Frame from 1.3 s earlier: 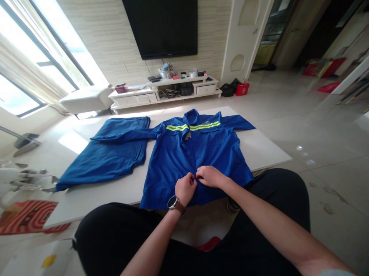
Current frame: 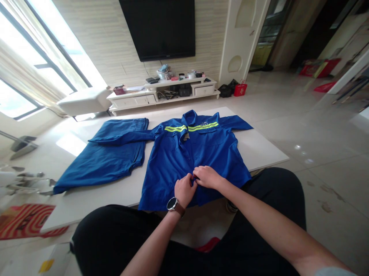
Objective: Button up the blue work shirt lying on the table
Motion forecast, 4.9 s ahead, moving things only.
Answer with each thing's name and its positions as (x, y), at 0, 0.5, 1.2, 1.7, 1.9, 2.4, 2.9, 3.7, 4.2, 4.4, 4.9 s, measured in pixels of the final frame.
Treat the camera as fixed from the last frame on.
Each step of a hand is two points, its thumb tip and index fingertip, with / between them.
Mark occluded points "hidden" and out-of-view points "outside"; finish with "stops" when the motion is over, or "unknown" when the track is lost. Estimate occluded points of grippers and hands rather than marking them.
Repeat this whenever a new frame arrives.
left hand: (195, 181)/(194, 181) (191, 180)/(193, 181) (191, 181)/(194, 181) (177, 185)/(172, 173) (172, 201)/(169, 179) (190, 195)/(189, 185) (195, 187)/(192, 188) (195, 189)/(194, 191) (192, 185)/(194, 176) (191, 183)/(194, 178) (189, 179)/(191, 176)
right hand: (197, 180)/(196, 178) (195, 178)/(194, 176) (193, 176)/(194, 175) (208, 179)/(205, 167) (214, 192)/(205, 171) (194, 188)/(194, 188) (195, 182)/(196, 182) (203, 171)/(200, 169) (200, 175)/(201, 173) (201, 176)/(201, 174) (202, 175)/(201, 176)

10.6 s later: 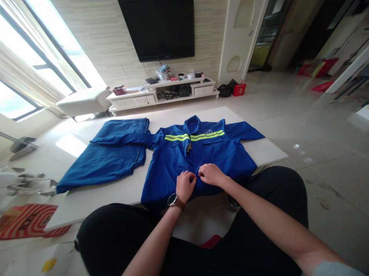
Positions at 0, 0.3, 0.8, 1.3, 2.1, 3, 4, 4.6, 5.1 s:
left hand: (195, 178)/(197, 179) (195, 178)/(197, 179) (195, 178)/(196, 180) (198, 180)/(199, 180) (195, 179)/(198, 180) (191, 179)/(192, 172) (189, 165)/(193, 161) (196, 159)/(200, 158) (197, 160)/(200, 158)
right hand: (202, 176)/(200, 178) (200, 177)/(201, 179) (198, 174)/(200, 175) (199, 171)/(200, 171) (198, 176)/(198, 173) (204, 168)/(205, 167) (199, 156)/(194, 158) stops

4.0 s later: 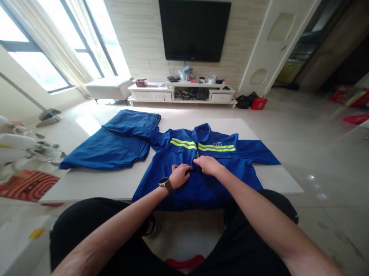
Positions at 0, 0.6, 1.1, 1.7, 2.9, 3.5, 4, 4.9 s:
left hand: (189, 172)/(194, 170) (198, 168)/(202, 168) (198, 169)/(201, 168) (198, 170)/(200, 166) (198, 168)/(200, 167) stops
right hand: (201, 165)/(196, 166) (205, 165)/(200, 168) (202, 167)/(199, 167) (204, 166)/(200, 166) (205, 164)/(204, 163) (202, 165)/(203, 164) (203, 167)/(199, 165) (202, 167)/(200, 167)

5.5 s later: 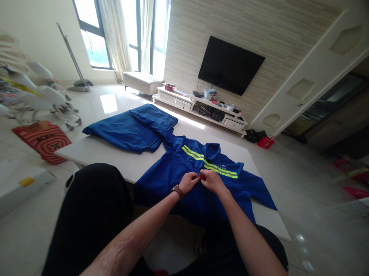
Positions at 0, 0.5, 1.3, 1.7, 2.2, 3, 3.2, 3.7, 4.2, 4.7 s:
left hand: (200, 178)/(200, 181) (201, 180)/(200, 181) (197, 180)/(195, 182) (191, 179)/(195, 172) (200, 162)/(199, 163) (207, 156)/(207, 157) (204, 174)/(204, 173) unknown
right hand: (203, 179)/(201, 179) (204, 177)/(202, 174) (205, 176)/(203, 175) (203, 174)/(198, 173) (213, 175)/(210, 174) (216, 175)/(211, 174) (214, 175)/(209, 173) (212, 173)/(207, 170) (207, 172)/(208, 171) (207, 174)/(205, 174)

